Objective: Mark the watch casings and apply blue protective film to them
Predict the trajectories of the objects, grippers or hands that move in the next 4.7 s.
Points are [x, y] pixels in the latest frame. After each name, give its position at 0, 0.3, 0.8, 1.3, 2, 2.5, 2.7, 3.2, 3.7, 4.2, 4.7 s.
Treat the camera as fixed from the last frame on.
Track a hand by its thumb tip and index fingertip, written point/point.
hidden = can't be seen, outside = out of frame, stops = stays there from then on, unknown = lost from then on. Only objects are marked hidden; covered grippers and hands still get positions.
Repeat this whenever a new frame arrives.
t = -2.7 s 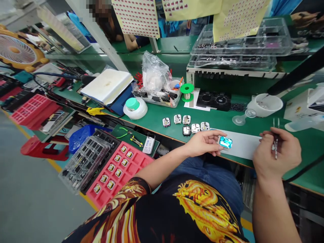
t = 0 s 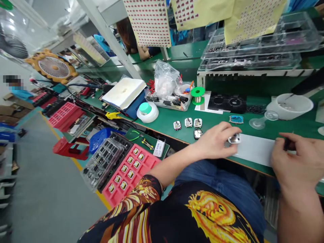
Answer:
black tweezers: [289, 142] [282, 140] [273, 139] stops
white watch casing with attached back: [234, 138] [238, 145] [236, 145] [239, 149] [242, 154] [242, 154] [242, 155] [233, 161] [233, 170] [232, 162] [232, 162]
left hand: [234, 143]/[241, 133] [240, 152]/[244, 138] [242, 152]/[241, 139] [244, 158]/[244, 143] [251, 170]/[247, 148] [245, 167]/[251, 153] [240, 165]/[251, 153] [236, 172]/[244, 160] [234, 178]/[246, 171] [231, 170]/[242, 160] [229, 171]/[241, 160]
right hand: [277, 140]/[279, 134] [277, 143]/[272, 136] [287, 143]/[289, 135] [248, 153]/[246, 150] [249, 152]/[248, 151] [247, 152]/[248, 151] [248, 153]/[249, 152] [252, 150]/[247, 149] [235, 139]/[231, 136] [235, 139]/[233, 135] [233, 138]/[234, 135]

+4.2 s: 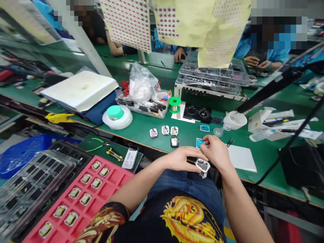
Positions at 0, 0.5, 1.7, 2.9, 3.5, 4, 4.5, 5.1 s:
white watch casing with attached back: [202, 165] [202, 166] [202, 167] [197, 150] stops
blue protective film: [200, 143] [200, 143] [202, 143] [212, 147] [202, 148] [200, 148] stops
left hand: [202, 174]/[210, 163] [201, 175]/[210, 164] [202, 175]/[209, 164] [201, 159]/[200, 144] [201, 157]/[201, 144] stops
right hand: [204, 144]/[202, 141] [203, 143]/[203, 141] [205, 144]/[206, 143] [214, 146]/[215, 144] [206, 146]/[205, 145] [206, 146]/[202, 147] stops

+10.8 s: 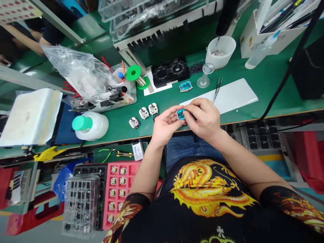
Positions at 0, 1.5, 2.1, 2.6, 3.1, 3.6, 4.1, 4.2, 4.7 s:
black tweezers: [218, 89] [218, 89] [218, 89] [218, 91] [233, 84] [224, 99] [213, 116] [209, 120] [201, 120]
right hand: [187, 111]/[183, 109] [188, 118]/[187, 115] [192, 115]/[189, 108] [218, 96]/[213, 97] [231, 87]/[230, 79] [219, 98]/[214, 97] [208, 116]/[201, 113] [203, 119]/[196, 117] [194, 121]/[189, 119]

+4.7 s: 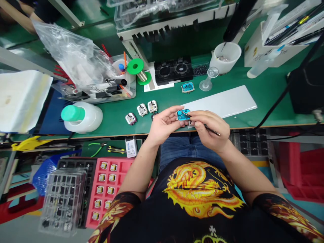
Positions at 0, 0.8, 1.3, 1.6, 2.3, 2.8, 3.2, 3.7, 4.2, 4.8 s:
black tweezers: [201, 124] [200, 124] [199, 124] [200, 124] [204, 126] [205, 125] [206, 124] [202, 127] [201, 128] [206, 131]

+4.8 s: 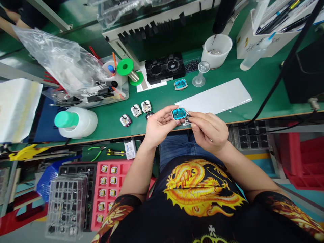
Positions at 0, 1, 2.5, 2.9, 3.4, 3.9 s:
black tweezers: [198, 128] [200, 128] [204, 129] [203, 127] [204, 119] [202, 115]
right hand: [192, 125]/[187, 121] [195, 127]/[190, 124] [197, 126]/[192, 127] [195, 123]/[189, 126] [192, 116]/[187, 119] [190, 112]/[186, 115]

